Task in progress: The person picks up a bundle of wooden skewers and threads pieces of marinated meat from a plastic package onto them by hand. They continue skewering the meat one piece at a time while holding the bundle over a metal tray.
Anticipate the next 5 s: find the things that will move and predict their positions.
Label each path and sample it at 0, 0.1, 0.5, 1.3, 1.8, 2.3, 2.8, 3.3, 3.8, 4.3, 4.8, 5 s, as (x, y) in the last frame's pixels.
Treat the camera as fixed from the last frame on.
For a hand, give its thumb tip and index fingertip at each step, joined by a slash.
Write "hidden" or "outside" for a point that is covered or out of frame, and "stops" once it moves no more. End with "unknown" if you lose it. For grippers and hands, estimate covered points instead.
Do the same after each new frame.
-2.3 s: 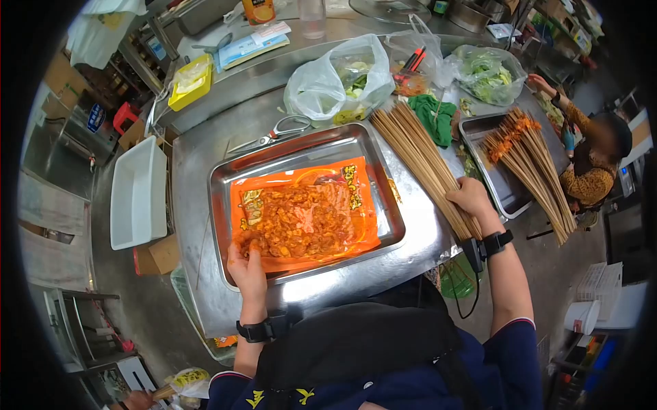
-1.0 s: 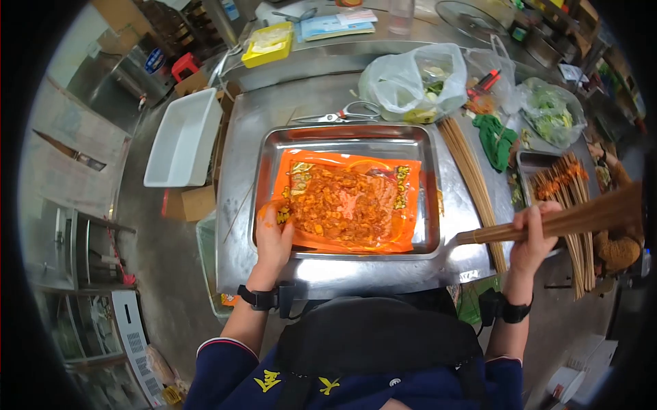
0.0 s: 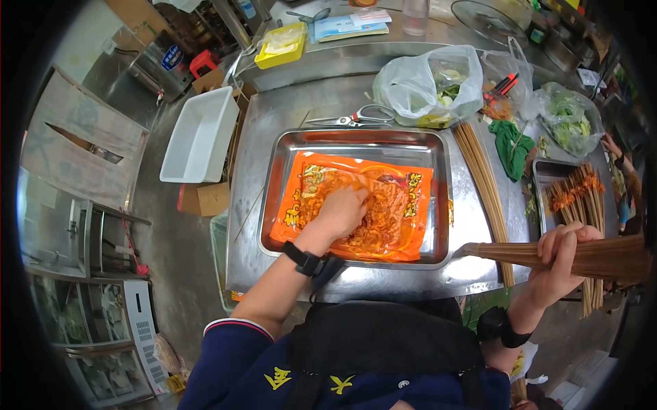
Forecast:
bundle of wooden skewers: (554, 255) (552, 259) (549, 263) (539, 271) (544, 260) (548, 260) (559, 267) (434, 286) (421, 274) (428, 263) (425, 263) (454, 253)
large steel tray with orange meat package: (356, 198) (356, 198) (356, 198) (356, 198) (356, 198) (338, 198) (365, 209) stops
piece of marinated meat: hidden hidden hidden hidden hidden hidden (334, 226) (351, 229) (367, 228) (367, 222) (371, 222) hidden
left hand: (364, 204)/(364, 195) (356, 219)/(357, 213) (386, 228)/(387, 210) (356, 229)/(361, 216) (344, 241)/(346, 235) (346, 239)/(345, 229) (339, 237)/(341, 224) (355, 234)/(363, 231) (374, 229)/(383, 229) (373, 223)/(384, 221) (375, 223)/(380, 225) (338, 204)/(338, 200)
right hand: (568, 233)/(579, 231) (570, 237)/(579, 236) (566, 240)/(576, 237) (540, 245)/(554, 248) (528, 232)/(545, 236) (578, 231)/(582, 220) (583, 261)/(565, 222) (427, 297)/(418, 284) (406, 280)/(403, 267) (419, 284)/(413, 276) (414, 285)/(411, 276) (442, 269)/(439, 261)

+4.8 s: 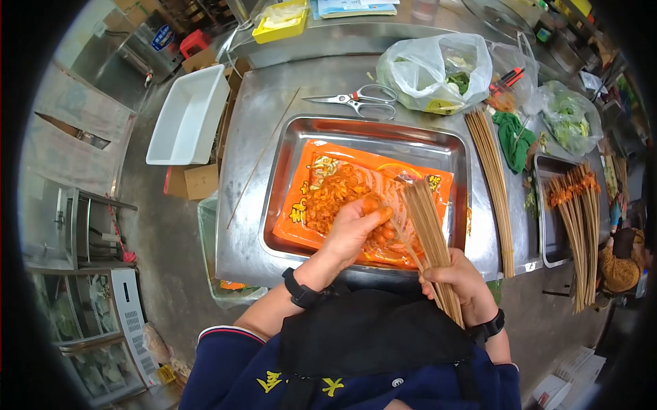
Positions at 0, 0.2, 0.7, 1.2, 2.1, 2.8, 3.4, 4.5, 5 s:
bundle of wooden skewers: (436, 251) (465, 242) (439, 251) (419, 251) (423, 252) stops
piece of marinated meat: hidden hidden hidden (343, 199) (347, 198) (349, 197) (357, 200) (356, 200) (351, 193)
left hand: (386, 208)/(390, 210) (345, 187)/(344, 183) (346, 215)/(349, 206) (346, 197)/(356, 192) (348, 198)/(359, 191) (352, 194)/(361, 184) (354, 198)/(364, 193) (359, 199)/(373, 195) (350, 198)/(363, 188)
right hand: (426, 274)/(421, 265) (454, 259)/(450, 249) (426, 272)/(422, 264) (409, 280)/(405, 271) (409, 281)/(407, 268) (414, 286)/(408, 270) stops

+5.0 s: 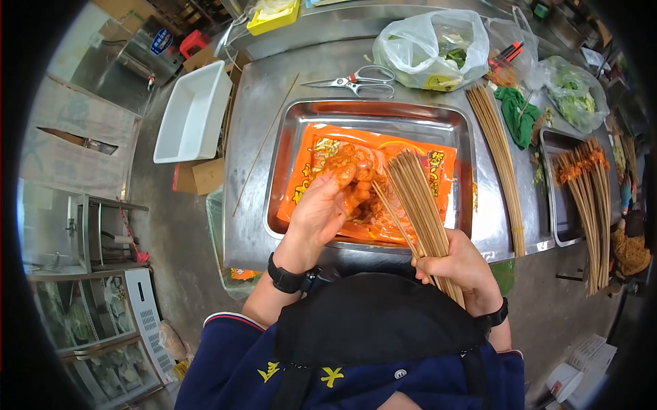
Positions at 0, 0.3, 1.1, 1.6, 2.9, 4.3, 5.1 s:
piece of marinated meat: (348, 169) (356, 173) (362, 179) (382, 198) (391, 189) (383, 193) hidden
left hand: (347, 173)/(360, 164) (349, 174)/(360, 162) (361, 177)/(370, 179) (378, 197)/(387, 195) (397, 190)/(404, 193) (393, 198)/(398, 200) (349, 216)/(346, 209)

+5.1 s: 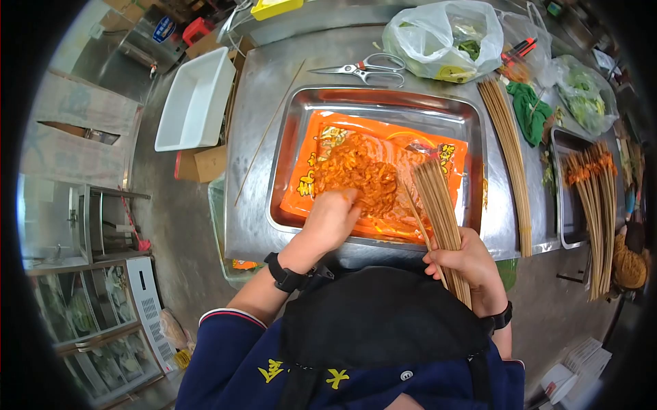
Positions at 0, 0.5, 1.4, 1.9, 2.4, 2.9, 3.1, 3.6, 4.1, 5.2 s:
piece of marinated meat: hidden (359, 197) (369, 182) (376, 194) (362, 178) (373, 176) (380, 175) (382, 178) (385, 176) (404, 205)
left hand: (356, 209)/(353, 201) (359, 214)/(356, 201) (366, 177)/(373, 175) (379, 192)/(389, 187) (363, 176)/(376, 165) (370, 175)/(378, 162) (379, 178)/(384, 164) (380, 180)/(389, 170) (379, 176)/(392, 171) (405, 200)/(413, 200)
right hand: (431, 254)/(432, 247) (427, 255)/(426, 247) (423, 265)/(424, 254) (428, 261)/(428, 250) (423, 266)/(424, 254) (424, 265)/(425, 253) (425, 265)/(427, 254) (427, 266)/(426, 256) (428, 266)/(429, 255) (431, 257)/(431, 243)

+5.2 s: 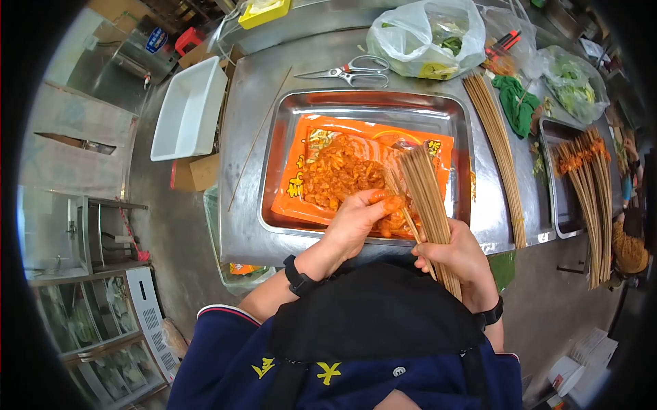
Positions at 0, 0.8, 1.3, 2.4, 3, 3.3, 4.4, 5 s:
piece of marinated meat: (390, 200) (390, 185) hidden hidden hidden hidden hidden hidden
piece of marinated meat: hidden hidden hidden (349, 172) (365, 177) (371, 180) (391, 184) (394, 188)
left hand: (390, 195)/(399, 195) (397, 184)/(403, 184) (369, 176)/(368, 175) (353, 166)/(367, 166) (364, 176)/(375, 172) (369, 179)/(380, 174) (399, 186)/(400, 190) (398, 187)/(404, 186)
right hand: (419, 250)/(419, 236) (418, 247)/(412, 234) (428, 244)/(430, 237) (416, 253)/(416, 247) (417, 253)/(416, 247) (417, 251)/(418, 246) (431, 242)/(422, 230) (425, 245)/(416, 233)

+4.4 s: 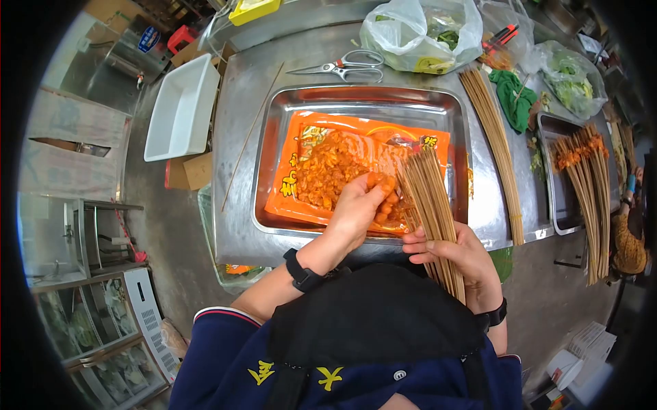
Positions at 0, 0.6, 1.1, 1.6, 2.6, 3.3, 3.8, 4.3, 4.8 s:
bundle of wooden skewers: (439, 225) (432, 225) (432, 226) (441, 226) (444, 226) (456, 223) (447, 226) (446, 228) (441, 229)
piece of marinated meat: hidden hidden hidden hidden hidden hidden hidden (384, 193) (370, 175)
left hand: (394, 184)/(396, 188) (394, 186)/(400, 185) (396, 187)/(404, 186) (394, 188)/(400, 188) (400, 190)/(406, 192) (341, 171)/(344, 165) (368, 207)/(366, 194) (386, 207)/(380, 196) (373, 176)/(378, 182)
right hand: (428, 243)/(418, 230) (422, 246)/(412, 233) (421, 246)/(410, 233) (428, 242)/(424, 236) (424, 244)/(428, 236) (439, 240)/(440, 234) (432, 243)/(435, 238) (430, 245)/(431, 240) (426, 248)/(425, 243)

